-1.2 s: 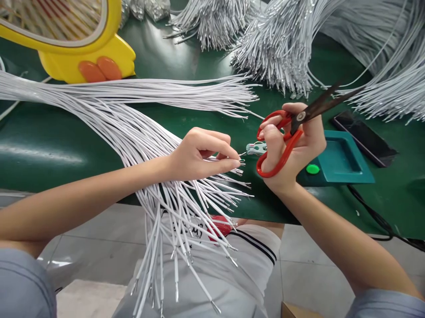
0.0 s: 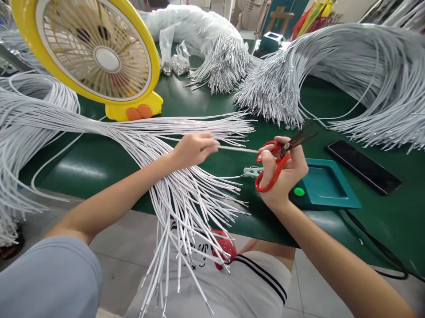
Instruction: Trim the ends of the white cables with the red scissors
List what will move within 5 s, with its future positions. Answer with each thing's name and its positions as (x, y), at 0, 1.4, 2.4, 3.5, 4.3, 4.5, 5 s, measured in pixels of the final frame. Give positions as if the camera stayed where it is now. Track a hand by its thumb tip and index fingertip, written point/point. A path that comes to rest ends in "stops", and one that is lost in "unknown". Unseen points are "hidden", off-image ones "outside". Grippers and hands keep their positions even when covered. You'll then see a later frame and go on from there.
red-handled scissors: (283, 154) (333, 151) (306, 147) (317, 150) (271, 160) (274, 158) (281, 156)
white cable: (222, 147) (230, 173) (231, 175) (187, 243) hidden hidden hidden
left hand: (216, 148)/(218, 149) (235, 182)/(238, 182) (232, 193)/(237, 185) (157, 260)/(173, 242) (197, 131)/(198, 133) (208, 128)/(207, 131) (214, 135)/(212, 138)
right hand: (265, 148)/(274, 140) (312, 139)/(341, 129) (278, 141)/(295, 130) (369, 126)/(304, 130) (262, 146)/(253, 143) (272, 143)/(261, 143) (281, 142)/(269, 142)

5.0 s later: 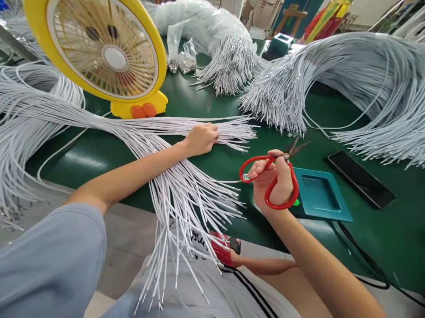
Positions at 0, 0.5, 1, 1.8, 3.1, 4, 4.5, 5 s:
red-handled scissors: (280, 168) (288, 166) (272, 163) (263, 164) (294, 167) (288, 166) (287, 164) (292, 165)
white cable: (219, 134) (232, 173) (234, 166) (230, 163) (223, 177) stops
white cable: hidden hidden hidden hidden (229, 154) (230, 154) (233, 157) (232, 166)
left hand: (217, 138)/(215, 141) (233, 170)/(233, 173) (235, 167)/(236, 169) (233, 163)/(234, 168) (222, 153)/(223, 156) (233, 155)/(231, 160) (235, 159)/(231, 164) (229, 166)/(231, 168)
right hand: (281, 155)/(270, 153) (287, 155)/(279, 152) (255, 159)/(263, 150) (243, 163)/(253, 155) (273, 159)/(285, 153) (268, 157)/(279, 151) (269, 157)/(277, 151) (271, 159)/(282, 151)

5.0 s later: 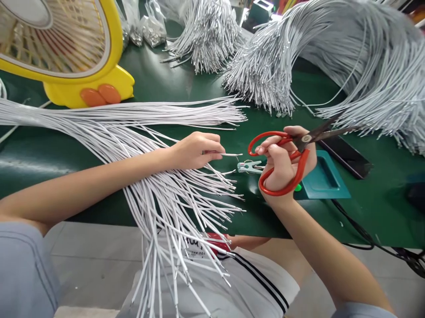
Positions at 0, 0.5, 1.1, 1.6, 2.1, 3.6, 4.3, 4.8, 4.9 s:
red-handled scissors: (299, 148) (293, 144) (294, 144) (294, 144) (292, 143) (295, 144) (299, 144) (308, 146) (305, 146)
white cable: (224, 155) (218, 133) (216, 159) (216, 159) hidden hidden hidden hidden hidden
white cable: hidden hidden (212, 127) (211, 134) (228, 159) hidden hidden hidden hidden
white cable: hidden hidden hidden hidden hidden hidden (201, 106) (251, 195) (249, 169)
left hand: (221, 156)/(224, 158) (224, 136)/(220, 145) (208, 133)/(209, 133) (199, 130)/(203, 132) (223, 156)/(227, 161) (218, 135)/(220, 137) (200, 119)/(201, 119) (244, 187)/(244, 190) (245, 170)/(241, 174)
right hand: (272, 142)/(285, 131) (268, 140)/(280, 130) (269, 141)/(281, 129) (269, 143)/(281, 128) (268, 143)/(280, 128) (269, 142)/(282, 130) (273, 141)/(286, 129) (281, 142)/(299, 128) (280, 142)/(295, 128)

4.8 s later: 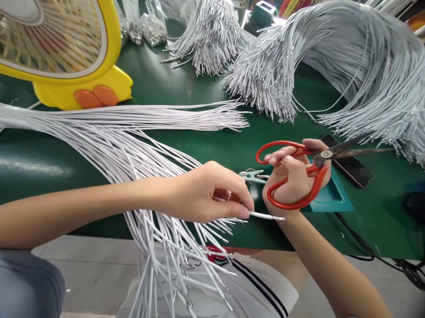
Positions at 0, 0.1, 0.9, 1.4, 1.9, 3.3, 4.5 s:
white cable: (256, 215) (253, 186) (238, 150) (234, 169) (228, 176) (246, 180) (236, 180)
white cable: hidden hidden hidden hidden (200, 121) (245, 164) (237, 167)
left hand: (249, 205)/(248, 208) (250, 187)/(245, 190) (242, 158)/(233, 159) (222, 144)/(221, 147) (193, 128)/(195, 130) (242, 173)/(241, 181) (198, 134)/(198, 139)
right hand: (287, 155)/(307, 143) (284, 155)/(302, 143) (279, 157)/(295, 142) (279, 156)/(295, 142) (279, 156)/(295, 141) (280, 155)/(294, 142) (282, 155)/(298, 142)

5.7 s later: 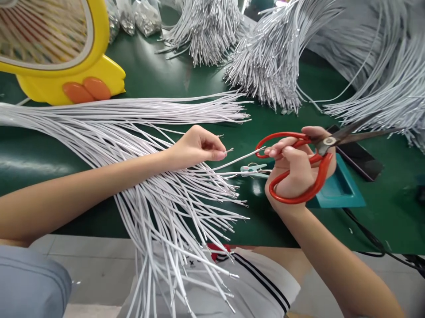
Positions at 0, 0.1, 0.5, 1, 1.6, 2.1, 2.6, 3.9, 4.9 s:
red-handled scissors: (319, 150) (319, 150) (316, 151) (318, 150) (323, 151) (355, 187) (332, 149) (257, 151) (247, 151)
white cable: (232, 174) (231, 173) (231, 174) (230, 173) (232, 174) (228, 174) (223, 174) (223, 178) (220, 178)
white cable: (234, 162) (234, 161) (235, 161) (233, 161) (235, 161) (235, 167) (232, 163) (219, 169) (218, 169)
right hand: (286, 145)/(305, 132) (285, 147)/(304, 132) (282, 147)/(301, 132) (285, 148)/(305, 131) (289, 145)/(308, 130) (292, 168)/(340, 157) (279, 138)/(305, 125) (227, 155)/(240, 139) (221, 158)/(233, 140)

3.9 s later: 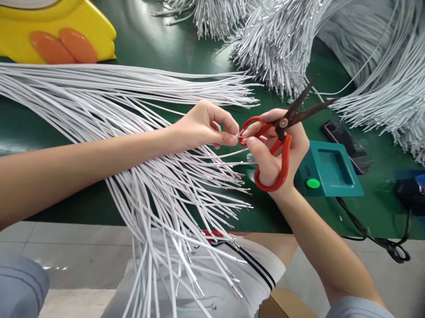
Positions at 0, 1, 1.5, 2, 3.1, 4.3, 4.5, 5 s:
red-handled scissors: (279, 134) (266, 135) (303, 143) (349, 164) (340, 141) (339, 141) (340, 141) (344, 141)
white cable: (236, 163) (231, 164) (240, 162) (242, 163) (241, 163) (256, 165) (255, 164) (250, 165)
white cable: (231, 154) (230, 154) (240, 150) (251, 147) (251, 146) (270, 144) (271, 143) (255, 149)
white cable: (236, 137) (237, 138) (239, 143) (235, 129) (212, 124) stops
white cable: hidden hidden hidden hidden (204, 87) (276, 133) (275, 133) (254, 145)
left hand: (241, 144)/(236, 140) (242, 144)/(240, 144) (242, 145)/(243, 146) (239, 131)/(236, 141) (198, 95)/(200, 98) (285, 141)/(269, 158) (281, 137)/(266, 157) (202, 103)/(200, 109)
right hand: (242, 138)/(259, 120) (233, 141)/(250, 122) (264, 136)/(285, 120) (301, 139)/(334, 134) (300, 130)/(333, 113) (305, 130)/(328, 115) (306, 129)/(330, 116) (308, 130)/(335, 115)

